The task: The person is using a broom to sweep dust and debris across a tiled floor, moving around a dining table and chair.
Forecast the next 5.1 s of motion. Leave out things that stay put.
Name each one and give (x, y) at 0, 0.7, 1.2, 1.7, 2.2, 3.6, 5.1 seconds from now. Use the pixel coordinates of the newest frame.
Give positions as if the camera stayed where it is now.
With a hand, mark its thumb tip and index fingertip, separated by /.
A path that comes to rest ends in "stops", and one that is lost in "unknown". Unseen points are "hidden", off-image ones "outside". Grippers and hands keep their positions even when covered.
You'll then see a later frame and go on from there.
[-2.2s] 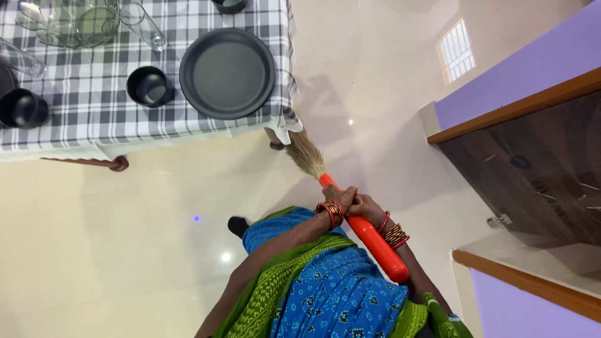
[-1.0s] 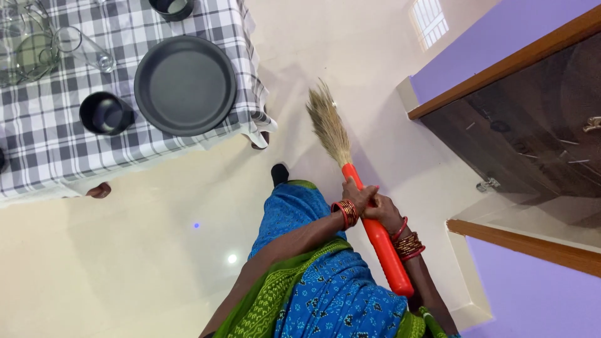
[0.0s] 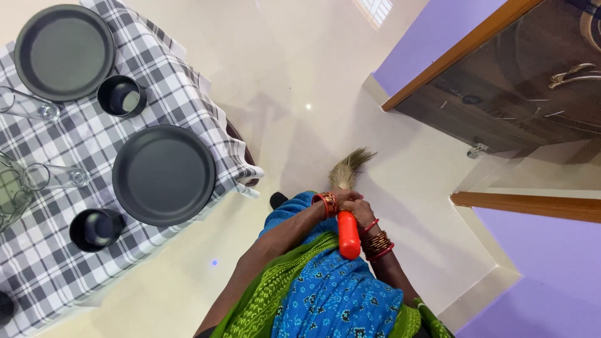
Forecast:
grass broom with red handle: (343, 195) (286, 160) (304, 137) (336, 144) (308, 121) (311, 78) (326, 90)
left hand: (355, 208)/(364, 196) (304, 163)/(299, 168) (322, 148)/(317, 155) (352, 158)/(359, 150) (330, 120)/(333, 118) (343, 63)/(327, 81) (341, 77)/(344, 84)
right hand: (342, 209)/(342, 213) (290, 179)/(287, 175) (308, 168)/(305, 164) (334, 155)/(332, 157) (310, 135)/(308, 135) (353, 90)/(339, 89) (352, 94)/(346, 96)

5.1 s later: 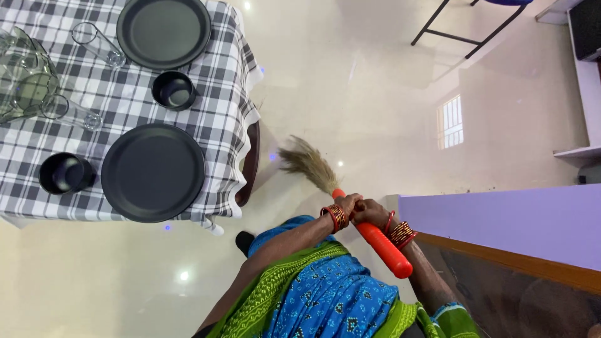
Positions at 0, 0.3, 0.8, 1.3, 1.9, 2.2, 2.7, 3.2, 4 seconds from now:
grass broom with red handle: (339, 195) (340, 190) (324, 197) (313, 168) (311, 145) (315, 153) (326, 149) (342, 148) (347, 202)
left hand: (359, 194)/(358, 201) (363, 192)/(359, 201) (349, 192)/(342, 203) (330, 164)/(330, 170) (325, 142)/(326, 151) (321, 152)/(329, 164) (335, 164)/(335, 172) (352, 164)/(347, 163) (356, 217)/(351, 221)
right hand: (355, 219)/(351, 215) (359, 221)/(355, 215) (351, 219)/(346, 214) (326, 189)/(324, 185) (323, 174)/(316, 162) (318, 187)/(315, 167) (317, 191)/(327, 169) (333, 182)/(339, 162) (336, 210)/(339, 204)

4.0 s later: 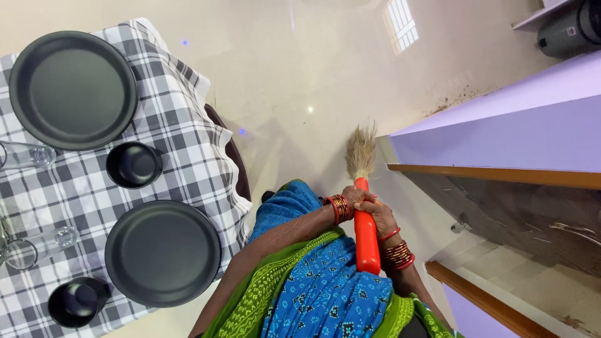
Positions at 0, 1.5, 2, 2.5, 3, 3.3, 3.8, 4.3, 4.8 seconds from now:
grass broom with red handle: (362, 186) (328, 156) (329, 166) (279, 124) (290, 81) (325, 58) (324, 90) (283, 81) (309, 48)
left hand: (375, 195)/(370, 198) (330, 172)/(329, 170) (337, 178)/(335, 175) (282, 144)/(281, 138) (310, 108)/(300, 95) (336, 98)/(323, 81) (323, 96)/(324, 97) (296, 87)/(295, 88) (328, 75)/(315, 66)
right hand: (360, 205)/(357, 194) (324, 189)/(323, 174) (328, 173)/(322, 171) (266, 142)/(269, 139) (288, 109)/(288, 106) (316, 93)/(316, 84) (301, 107)/(302, 107) (280, 109)/(275, 103) (304, 78)/(304, 76)

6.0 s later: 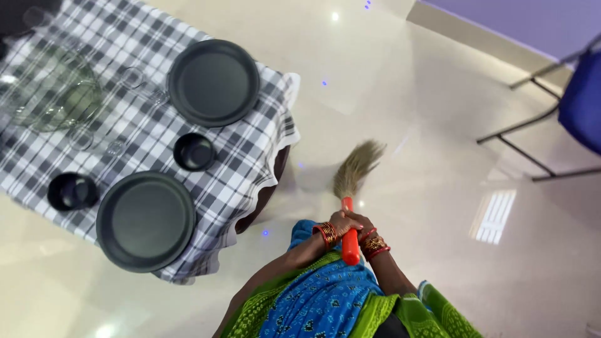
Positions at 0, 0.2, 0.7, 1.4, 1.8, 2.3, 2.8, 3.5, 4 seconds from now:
grass broom with red handle: (347, 205) (349, 208) (361, 221) (368, 227) (373, 229) (353, 236) (352, 264) (354, 196) (365, 167)
left hand: (360, 224)/(354, 216) (370, 222)/(365, 218) (376, 228)/(374, 232) (363, 246)/(352, 244) (367, 230)/(351, 227) (376, 240)/(363, 236) (383, 263)/(376, 272) (370, 198)/(366, 205) (386, 177)/(376, 181)
right hand: (346, 203)/(337, 206) (345, 206)/(338, 211) (363, 212)/(359, 226) (374, 232)/(371, 235) (375, 249)/(376, 252) (373, 276)/(368, 272) (389, 301)/(381, 292) (370, 213)/(370, 215) (387, 193)/(381, 191)

